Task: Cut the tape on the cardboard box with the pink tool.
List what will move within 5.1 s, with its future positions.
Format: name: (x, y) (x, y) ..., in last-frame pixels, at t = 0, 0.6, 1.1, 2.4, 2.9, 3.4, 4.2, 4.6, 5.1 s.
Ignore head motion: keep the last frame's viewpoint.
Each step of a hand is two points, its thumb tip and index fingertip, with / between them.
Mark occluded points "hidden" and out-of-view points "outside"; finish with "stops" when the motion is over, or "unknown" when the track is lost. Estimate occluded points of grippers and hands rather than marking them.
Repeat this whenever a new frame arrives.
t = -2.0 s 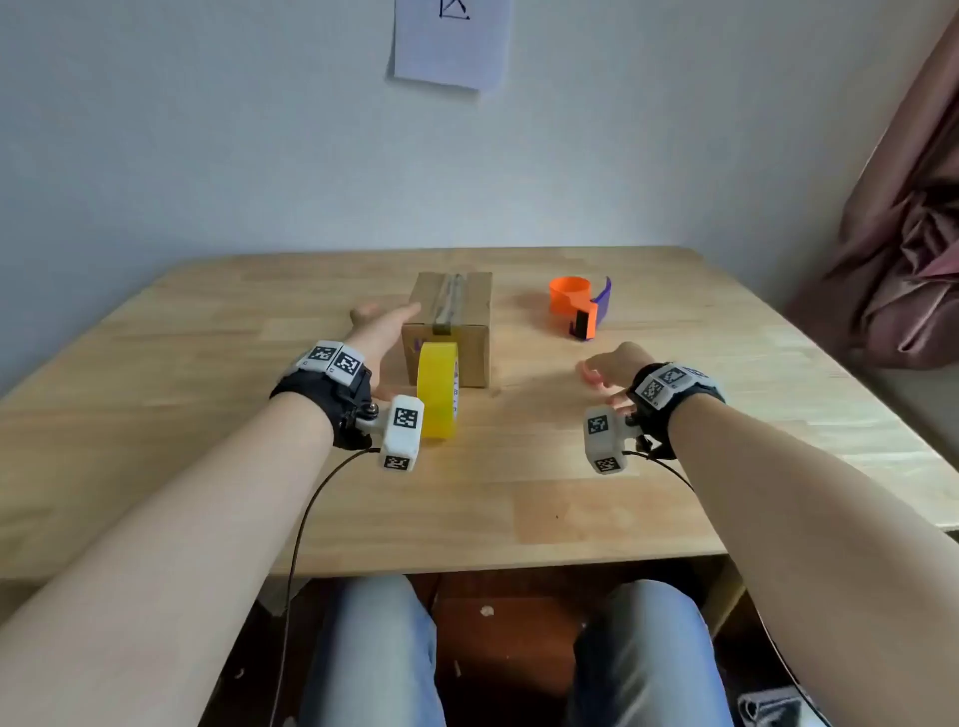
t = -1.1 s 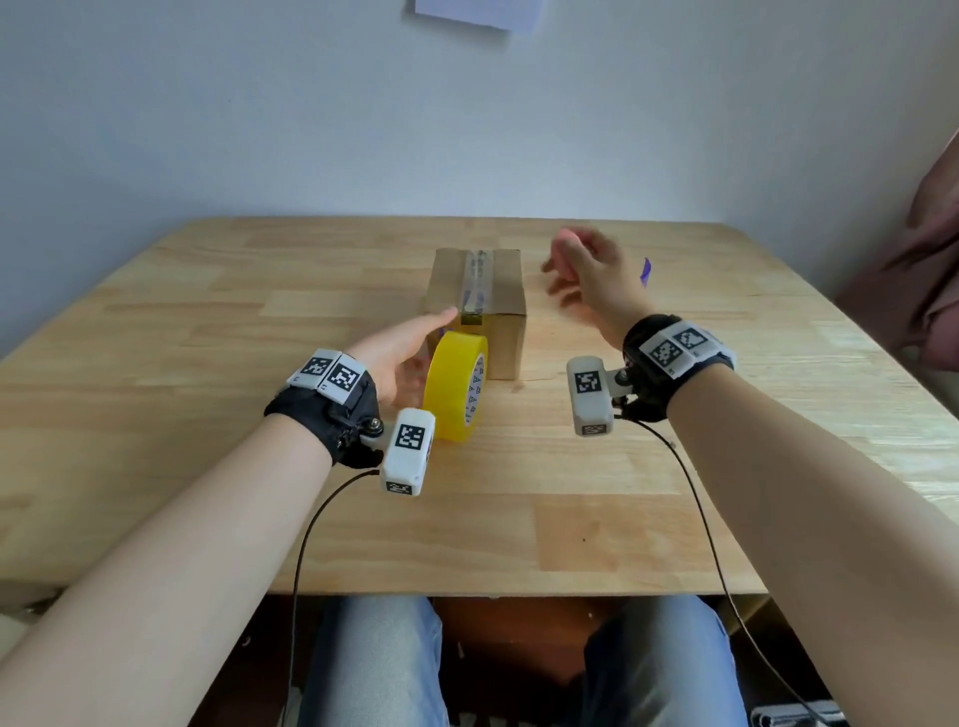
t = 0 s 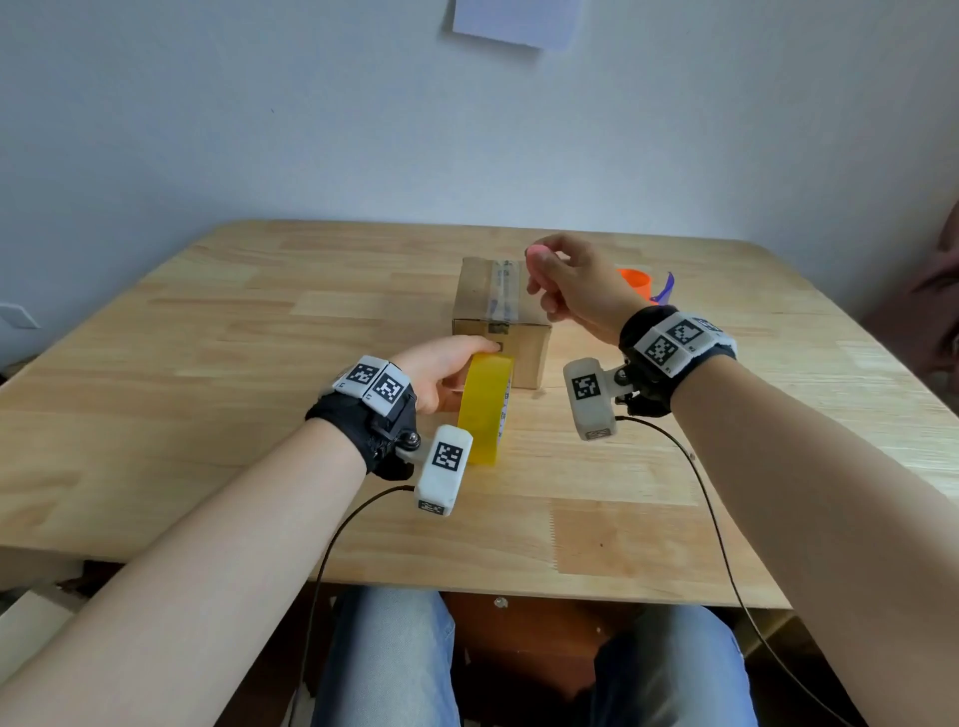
small pink cutter: (538, 265) (518, 317) (506, 334) (494, 342) (508, 347) (522, 349) (546, 350) (515, 342) (547, 357)
left hand: (499, 348)/(496, 366) (496, 350)/(497, 364) (500, 360)/(508, 356) (506, 368)/(509, 354) (506, 370)/(504, 351) (508, 370)/(509, 352) (507, 369)/(507, 352) (512, 374)/(515, 361) (505, 372)/(503, 345)
right hand: (537, 253)/(528, 264) (514, 319)/(509, 323) (500, 343)/(506, 338) (506, 344)/(499, 344) (516, 354)/(512, 354) (527, 358)/(529, 357) (547, 360)/(551, 357) (507, 349)/(517, 346) (552, 364)/(554, 363)

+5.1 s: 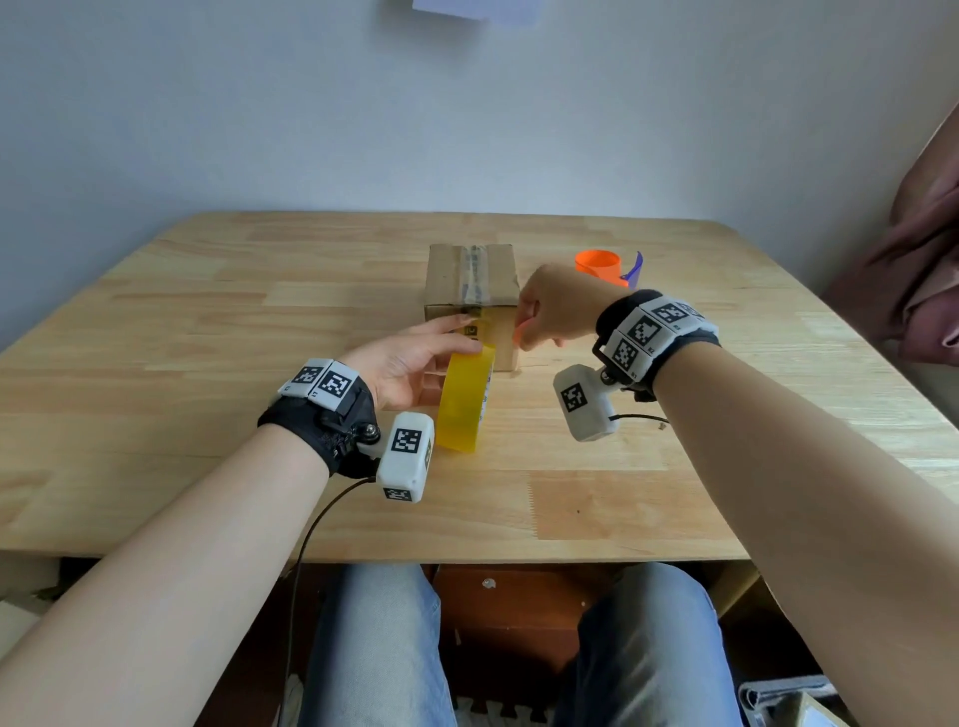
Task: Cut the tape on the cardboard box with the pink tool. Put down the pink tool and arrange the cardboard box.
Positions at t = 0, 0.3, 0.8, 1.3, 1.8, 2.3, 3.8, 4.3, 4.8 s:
yellow tape roll: (465, 397) (478, 401) (492, 419) (642, 318) (659, 369) (648, 357) stops
small pink cutter: (520, 333) (592, 383) stops
left hand: (479, 350)/(477, 324) (488, 353)/(476, 329) (488, 333)/(489, 346) (486, 321)/(480, 335) (489, 323)/(481, 337) (477, 328)/(464, 343) (468, 341)/(467, 348) (437, 356)/(433, 350) (464, 304)/(462, 293)
right hand: (525, 340)/(527, 339) (595, 388)/(605, 382) (479, 342)/(498, 387) (592, 285)/(612, 290) (626, 378)/(655, 366) (456, 279)/(469, 312) (462, 322)/(458, 293) (463, 334)/(461, 290) (470, 349)/(454, 291)

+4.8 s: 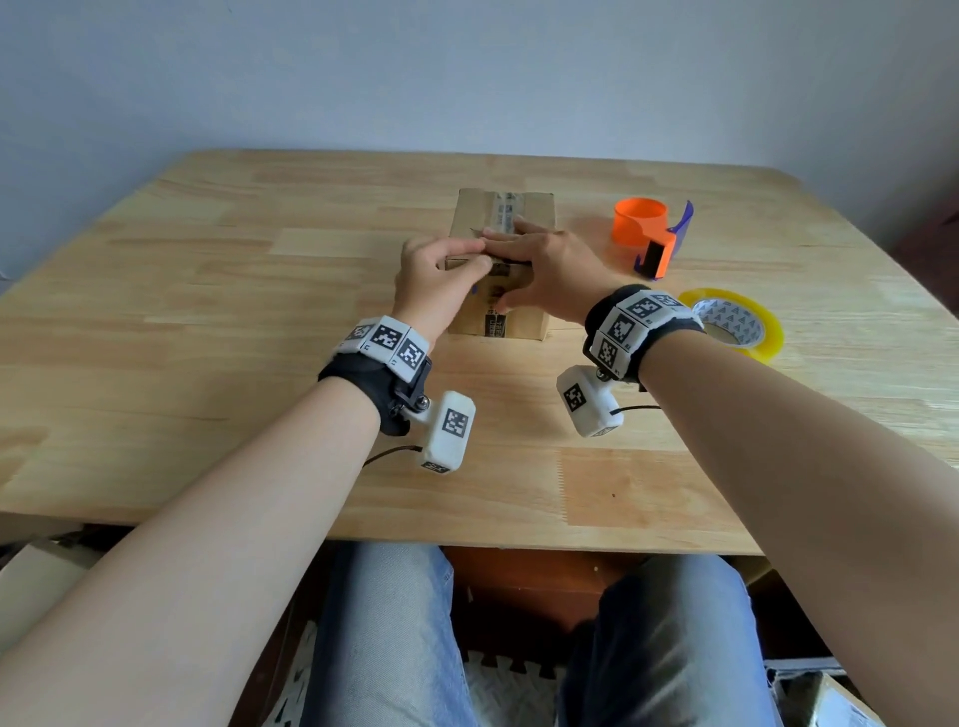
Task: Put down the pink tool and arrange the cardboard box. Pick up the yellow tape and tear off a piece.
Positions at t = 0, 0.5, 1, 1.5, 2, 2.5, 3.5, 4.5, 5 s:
cardboard box: (502, 265) (502, 265) (497, 236) (501, 230) (479, 231) stops
yellow tape roll: (730, 325) (730, 325) (730, 325) (737, 341) (667, 268) (554, 325) (544, 329) (571, 334) (575, 332)
left hand: (491, 256)/(489, 244) (491, 281)/(483, 253) (477, 246)/(475, 218) (543, 255)/(552, 241) (606, 260)/(595, 254) (547, 326)/(536, 306) (554, 290)/(539, 300) (575, 293)/(526, 310) (587, 294)/(536, 307)
right hand: (496, 309)/(479, 242) (499, 290)/(484, 234) (590, 264)/(573, 254) (687, 344)/(688, 289) (610, 249)/(615, 209) (537, 260)/(543, 258) (553, 241)/(556, 250) (562, 247)/(579, 259) (559, 250)/(579, 259)

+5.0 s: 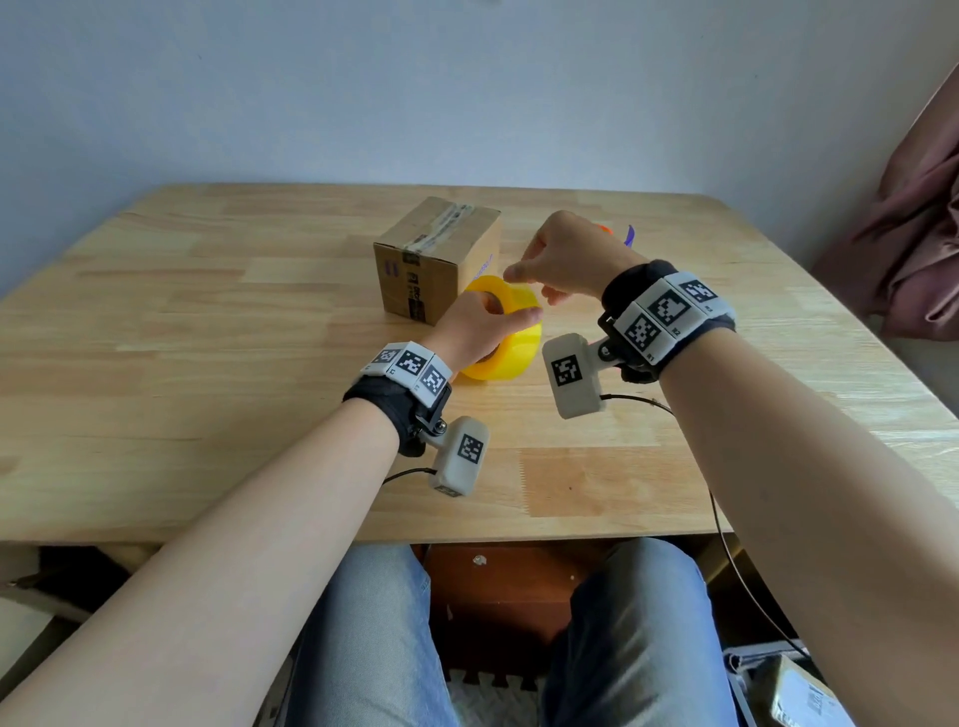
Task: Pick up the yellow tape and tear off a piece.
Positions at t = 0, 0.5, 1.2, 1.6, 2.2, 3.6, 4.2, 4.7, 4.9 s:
left hand: (538, 308)/(493, 321) (538, 314)/(493, 320) (534, 295)/(522, 321) (524, 288)/(518, 317) (507, 291)/(517, 295) (491, 270)/(503, 294) (490, 281)/(495, 302) (487, 278)/(497, 300) (485, 266)/(501, 297)
right hand: (511, 271)/(529, 278) (520, 277)/(520, 273) (502, 253)/(512, 252) (497, 242)/(512, 242) (498, 238)/(508, 237) (500, 267)/(503, 281) (502, 259)/(498, 253) (491, 283)/(495, 285) (496, 265)/(499, 275)

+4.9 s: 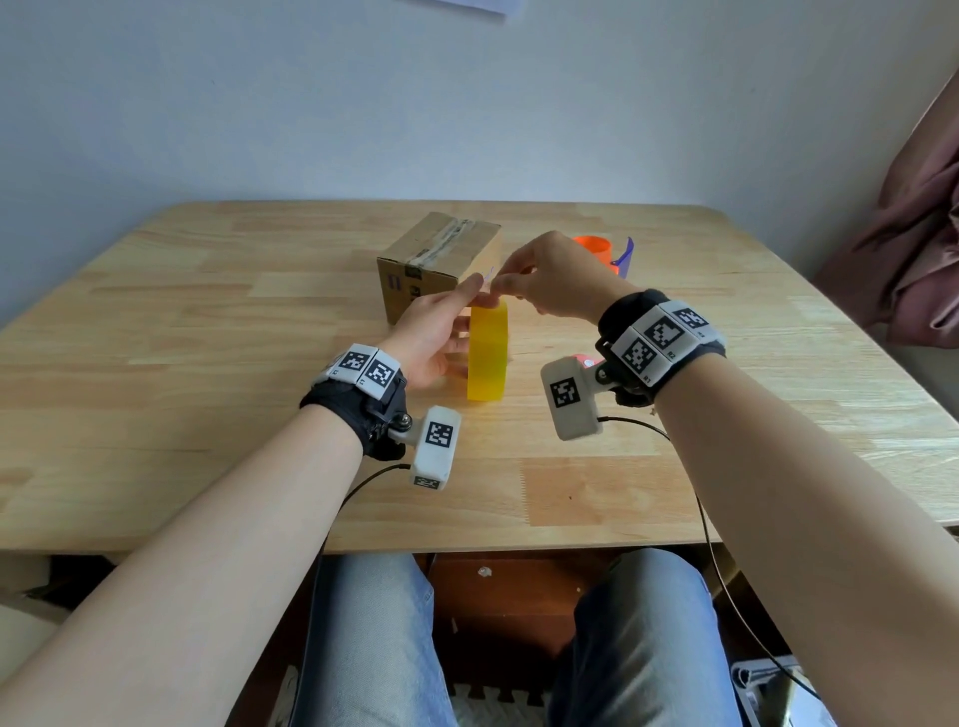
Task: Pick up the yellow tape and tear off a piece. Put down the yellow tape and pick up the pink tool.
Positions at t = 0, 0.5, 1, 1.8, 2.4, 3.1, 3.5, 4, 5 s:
cardboard box: (437, 267) (437, 267) (437, 267) (437, 267) (437, 267) (437, 267) (437, 267) (437, 267) (458, 273)
yellow tape roll: (487, 351) (486, 353) (492, 354) (491, 352) (492, 355) (488, 353) (486, 358) (485, 363) (619, 319)
left hand: (484, 279)/(500, 309) (486, 286)/(494, 304) (498, 310)/(490, 312) (499, 308)/(493, 316) (495, 313)/(494, 308) (480, 296)/(497, 299) (485, 312)/(496, 301) (484, 319)/(485, 328) (454, 269)/(435, 244)
right hand: (495, 278)/(498, 288) (495, 291)/(496, 306) (496, 301)/(519, 312) (489, 287)/(505, 290) (502, 302)/(515, 320) (491, 306)/(492, 305) (487, 307)/(503, 310) (476, 317)/(495, 344) (588, 312)/(608, 306)

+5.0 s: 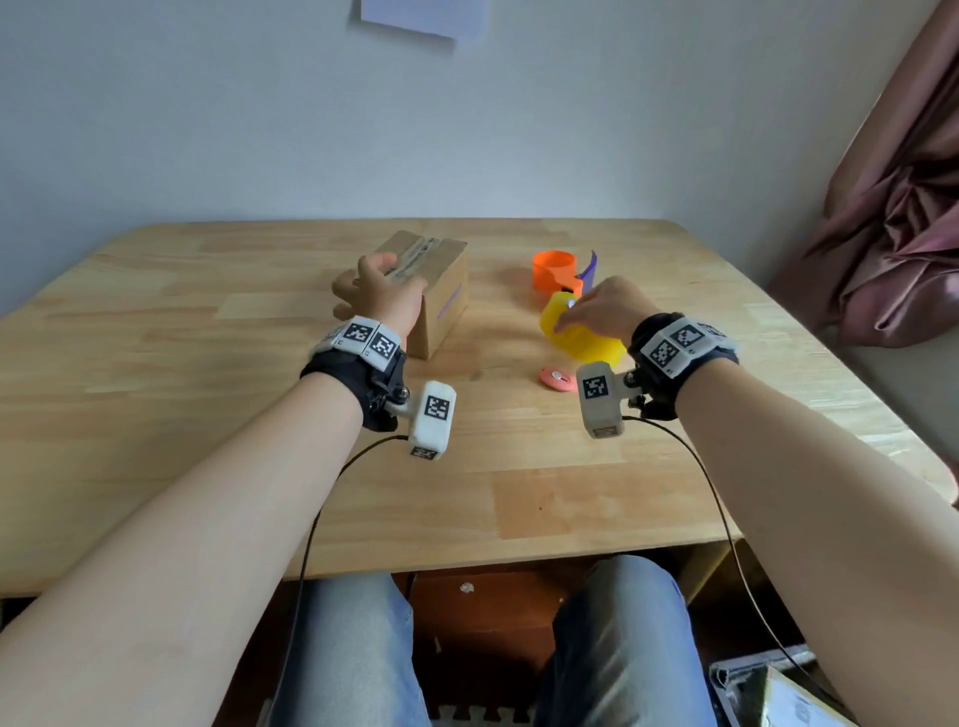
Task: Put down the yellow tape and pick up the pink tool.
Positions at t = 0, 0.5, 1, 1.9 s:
yellow tape roll: (581, 331) (590, 335) (602, 326) (602, 326)
small pink cutter: (559, 379) (559, 379) (554, 386) (510, 343)
left hand: (420, 287)/(401, 264) (417, 277)/(373, 276) (425, 291)/(391, 289) (429, 283)/(403, 291)
right hand: (553, 326)/(572, 319) (556, 347)/(584, 336) (545, 385)/(557, 388) (503, 322)/(511, 326)

